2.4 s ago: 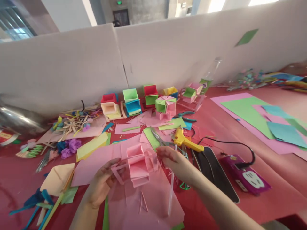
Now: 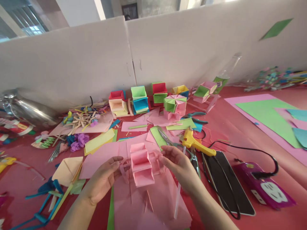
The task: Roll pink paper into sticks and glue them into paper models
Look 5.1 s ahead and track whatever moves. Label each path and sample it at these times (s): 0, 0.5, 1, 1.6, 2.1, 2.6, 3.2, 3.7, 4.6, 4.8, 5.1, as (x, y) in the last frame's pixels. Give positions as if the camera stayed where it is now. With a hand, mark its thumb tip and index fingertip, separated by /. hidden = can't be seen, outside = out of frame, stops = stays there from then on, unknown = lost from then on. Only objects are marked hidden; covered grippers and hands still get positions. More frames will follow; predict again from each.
pink paper ferris wheel model: (141, 165) (141, 164) (141, 164) (142, 162) (139, 163) (142, 162) (142, 161) (146, 151) (146, 154) (144, 157) (144, 159)
left hand: (120, 161)/(123, 158) (121, 162)/(122, 156) (120, 158)/(117, 148) (117, 158)/(109, 149) (115, 160)/(104, 146) (124, 169)/(122, 156) (121, 164)/(125, 159) (124, 154)/(128, 150) (123, 154)/(125, 152) (122, 157)/(123, 156) (123, 159)/(124, 158)
right hand: (161, 155)/(161, 149) (160, 151)/(163, 148) (161, 150)/(163, 145) (161, 150)/(163, 145) (161, 156)/(160, 149) (160, 156)/(155, 151) (159, 156)/(155, 150) (161, 148)/(158, 143) (163, 148)/(163, 146) (162, 151)/(163, 150) (162, 153)/(162, 151)

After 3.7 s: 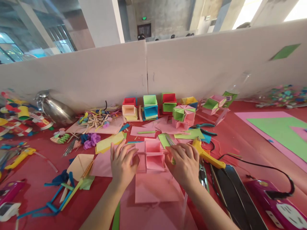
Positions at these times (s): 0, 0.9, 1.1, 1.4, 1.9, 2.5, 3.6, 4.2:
pink paper ferris wheel model: (154, 155) (155, 157) (153, 160) (153, 162) (153, 161) (154, 162) stops
left hand: (134, 156)/(138, 152) (133, 155)/(135, 153) (132, 158)/(134, 157) (133, 159)/(134, 159) (133, 159)/(135, 159) (134, 159)/(136, 159) (133, 160)/(136, 160) (133, 162)/(134, 162)
right hand: (169, 154)/(166, 148) (171, 153)/(171, 151) (171, 156)/(172, 155) (170, 158)/(171, 157) (171, 158)/(171, 158) (171, 158)/(171, 158) (173, 159)/(172, 159) (173, 162)/(172, 163)

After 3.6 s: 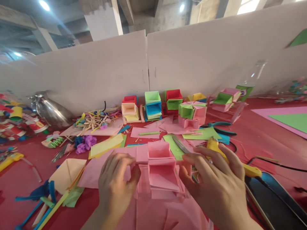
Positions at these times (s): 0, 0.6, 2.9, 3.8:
pink paper ferris wheel model: (162, 167) (159, 169) (156, 165) (151, 160)
left hand: (133, 165)/(136, 164) (132, 166)/(133, 166) (131, 155)/(133, 161) (126, 156)/(130, 154)
right hand: (188, 161)/(185, 161) (188, 165)/(187, 167) (178, 163)/(180, 160) (187, 156)/(188, 164)

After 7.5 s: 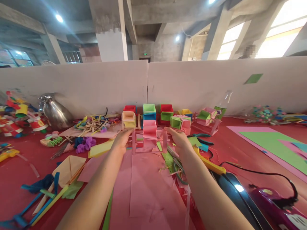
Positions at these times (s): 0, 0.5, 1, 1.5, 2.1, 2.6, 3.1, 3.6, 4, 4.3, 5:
left hand: (136, 129)/(135, 130) (135, 129)/(135, 131) (130, 129)/(126, 136) (112, 110)/(124, 111) (164, 156)/(162, 151) (161, 157)/(164, 159) (138, 157)/(135, 171) (151, 175)/(153, 176) (152, 177)/(151, 168) (151, 175)/(148, 166) (152, 174)/(151, 167)
right hand: (166, 128)/(165, 129) (165, 127)/(165, 133) (166, 133)/(167, 138) (188, 116)/(175, 116) (185, 147)/(170, 139) (185, 156)/(174, 149) (183, 158)/(170, 154) (161, 168)/(167, 188) (158, 171)/(156, 176) (158, 175)/(152, 169) (154, 179)/(146, 172)

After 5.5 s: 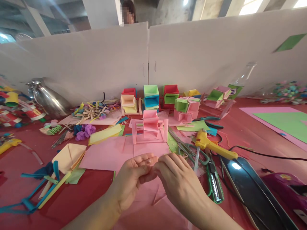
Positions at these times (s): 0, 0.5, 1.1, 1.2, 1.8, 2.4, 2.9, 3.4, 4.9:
left hand: (152, 164)/(153, 154) (153, 160)/(156, 159) (160, 169)/(161, 169) (157, 164)/(157, 166) (146, 163)/(151, 146) (142, 162)/(153, 147) (138, 154)/(150, 145) (140, 154)/(150, 147) (135, 115)/(134, 112)
right hand: (159, 168)/(156, 177) (163, 159)/(160, 163) (165, 164)/(162, 169) (168, 157)/(169, 169) (158, 167)/(152, 162) (169, 153)/(170, 163) (161, 165)/(159, 171) (161, 166)/(160, 173) (162, 119)/(164, 112)

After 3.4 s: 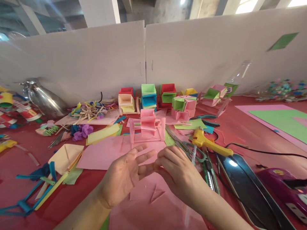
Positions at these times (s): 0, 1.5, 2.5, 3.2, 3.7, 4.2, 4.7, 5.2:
left hand: (137, 152)/(147, 145) (132, 114)/(131, 111) (138, 122)/(141, 120) (141, 123)/(141, 122) (140, 123)/(141, 120) (135, 112)/(136, 115) (148, 117)/(145, 120) (125, 127)/(124, 132)
right hand: (158, 164)/(157, 171) (159, 117)/(161, 111) (159, 125)/(157, 126) (158, 124)/(155, 115) (158, 124)/(155, 114) (170, 108)/(169, 114) (168, 111)/(165, 107) (171, 111)/(170, 115)

